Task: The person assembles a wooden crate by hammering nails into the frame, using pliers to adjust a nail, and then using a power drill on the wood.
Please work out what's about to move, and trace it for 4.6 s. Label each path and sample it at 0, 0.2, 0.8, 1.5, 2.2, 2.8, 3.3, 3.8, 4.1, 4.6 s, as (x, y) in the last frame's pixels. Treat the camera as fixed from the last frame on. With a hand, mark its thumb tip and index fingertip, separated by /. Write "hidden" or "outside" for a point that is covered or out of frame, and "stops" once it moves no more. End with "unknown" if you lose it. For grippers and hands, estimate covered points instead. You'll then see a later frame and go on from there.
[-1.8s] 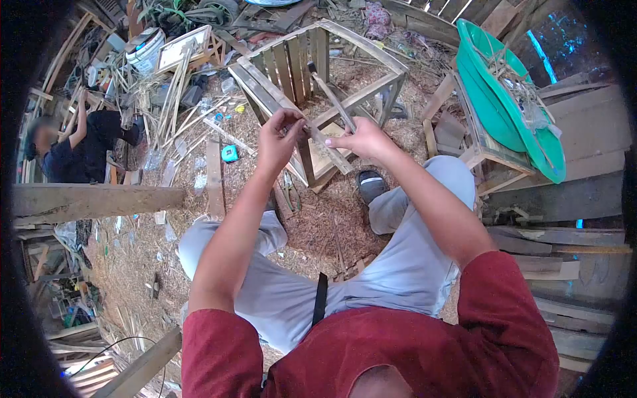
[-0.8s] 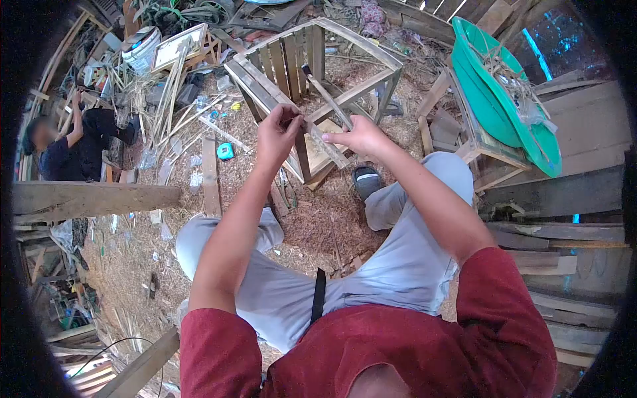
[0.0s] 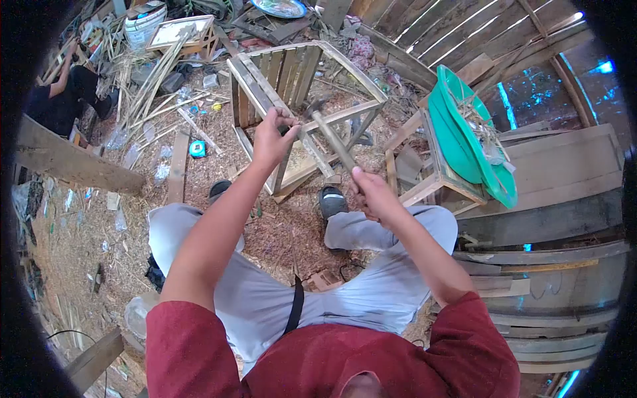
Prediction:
right hand: (356, 168)/(357, 191) (352, 170)/(355, 193) (350, 171)/(354, 195) (351, 168)/(353, 188) (353, 166)/(352, 189) (352, 174)/(354, 194) (356, 171)/(357, 192) (353, 174)/(354, 198) (356, 166)/(354, 190) (349, 178)/(351, 197)

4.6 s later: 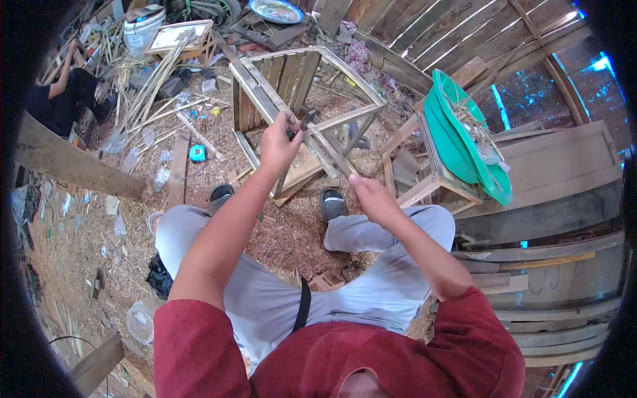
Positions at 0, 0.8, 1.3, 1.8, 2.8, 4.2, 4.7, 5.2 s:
wooden-handled hammer: (331, 151) (346, 142) (330, 144) (340, 130) (359, 125) (361, 131) (338, 134) (358, 138)
left hand: (303, 132)/(292, 122) (290, 94)/(288, 87) (292, 101)/(287, 90) (292, 101)/(286, 91) (291, 102)/(287, 95) (292, 102)/(288, 97) (290, 102)/(287, 85) (291, 105)/(287, 84)
right hand: (353, 178)/(355, 197) (364, 177)/(365, 200) (357, 170)/(361, 187) (363, 163)/(365, 183) (372, 162)/(369, 179) (368, 160)/(369, 177) (366, 161)/(366, 178) (363, 162)/(363, 176)

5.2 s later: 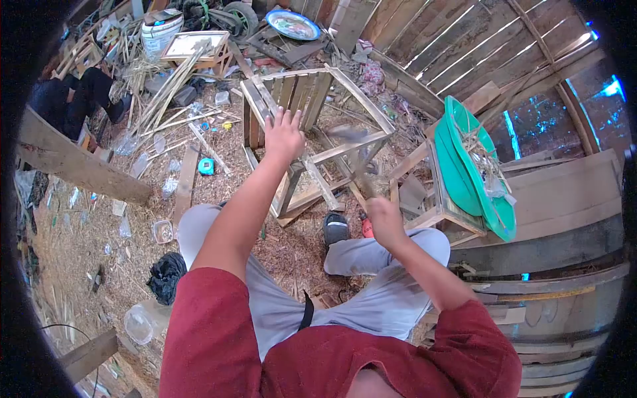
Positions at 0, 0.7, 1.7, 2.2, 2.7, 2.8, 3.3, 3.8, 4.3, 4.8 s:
wooden-handled hammer: (361, 174) (333, 179) (332, 177) (380, 150) (335, 174) (354, 159) (335, 179) (351, 158) (330, 175) (349, 149)
left hand: (298, 132)/(296, 110) (298, 133)/(292, 122) stops
right hand: (365, 199)/(365, 211) (359, 201)/(367, 215) (362, 196)/(368, 210) (383, 188)/(376, 203) (360, 196)/(362, 204) (368, 193)/(366, 203) (358, 199)/(366, 212) (368, 190)/(370, 205) (356, 197)/(362, 207) (367, 185)/(369, 204)

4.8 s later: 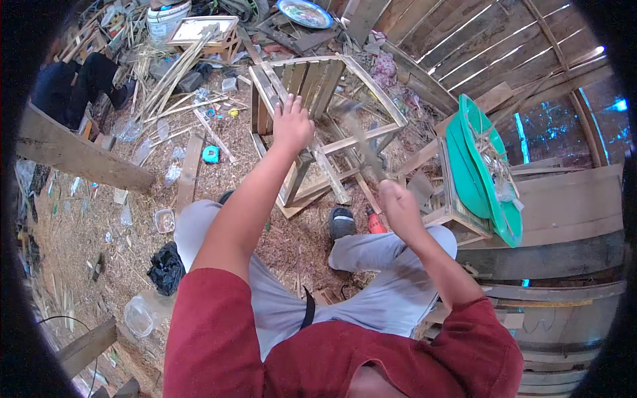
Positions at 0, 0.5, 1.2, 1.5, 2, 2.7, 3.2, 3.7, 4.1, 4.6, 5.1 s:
wooden-handled hammer: (364, 145) (386, 122) (350, 113) (346, 106) (342, 102) (338, 104) (371, 110) (428, 142) (427, 152) (419, 146) (394, 122)
left hand: (308, 123)/(302, 112) (308, 120)/(304, 109) (311, 119)/(312, 110) (311, 118)/(313, 109) (310, 118)/(312, 108) (312, 126)/(275, 111) (306, 125)/(271, 105) (296, 124)/(267, 102) (289, 123)/(260, 102) (282, 109)/(295, 121) (302, 76)/(311, 77)
right hand: (382, 186)/(383, 205) (395, 152)/(390, 173) (350, 137)/(350, 156) (347, 134)/(352, 146) (348, 129)/(351, 138) (346, 131)/(347, 142) (379, 132)/(370, 141) (430, 155)/(420, 155) (430, 166)/(421, 167) (422, 166)/(413, 173) (404, 154)/(396, 165)

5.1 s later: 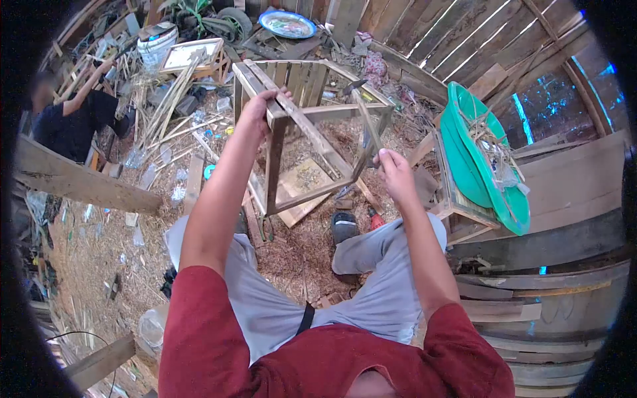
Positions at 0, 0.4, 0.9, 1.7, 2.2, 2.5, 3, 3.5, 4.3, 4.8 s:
wooden-handled hammer: (367, 120) (373, 108) (401, 111) (354, 155) (375, 152) (430, 65) (389, 136) (380, 180) (383, 203) (404, 178)
slatted wooden crate frame: (309, 127) (241, 142) (252, 146) (257, 154) (256, 152) (256, 151) (255, 151) (263, 167) (268, 164) (268, 159)
left hand: (274, 91)/(285, 89) (254, 75)/(251, 78) (306, 104)/(298, 107) (301, 144)/(299, 160) (303, 151)/(299, 163) (303, 151)/(299, 164) (314, 143)/(302, 151) (308, 187)/(289, 178) (324, 125)/(304, 133) (326, 130)/(311, 137)
right hand: (381, 151)/(375, 164) (386, 142)/(378, 155) (408, 142)/(398, 153) (368, 183)/(366, 196) (374, 167)/(372, 175) (435, 117)/(419, 144) (396, 169)/(388, 184) (387, 203)/(378, 221) (389, 219)/(383, 232) (399, 195)/(387, 205)

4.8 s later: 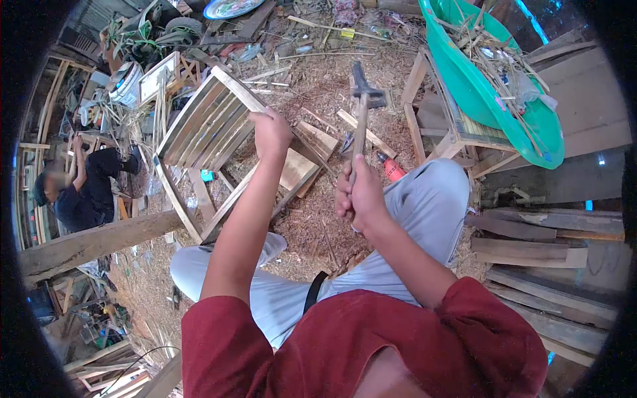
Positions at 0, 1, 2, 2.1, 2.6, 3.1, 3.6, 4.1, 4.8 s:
wooden-handled hammer: (360, 132) (393, 125) (412, 115) (350, 144) (385, 119) (342, 153) (392, 117) (336, 153) (363, 132)
slatted wooden crate frame: (234, 154) (237, 152) (239, 144) (239, 142) (240, 137) stops
left hand: (269, 107)/(261, 118) (272, 110)/(263, 121) (275, 108)/(249, 110) (274, 109)/(247, 108) (274, 107)/(248, 108) (279, 104)/(254, 106) (278, 105)/(254, 108) (272, 108)/(250, 106) (268, 107)/(256, 106)
right hand: (359, 155)/(347, 171) (390, 151)/(377, 168) (402, 145)/(389, 164) (351, 172)/(345, 192) (394, 155)/(387, 176) (364, 164)/(358, 186) (393, 150)/(384, 166) (353, 179)/(354, 198) (379, 153)/(375, 173)

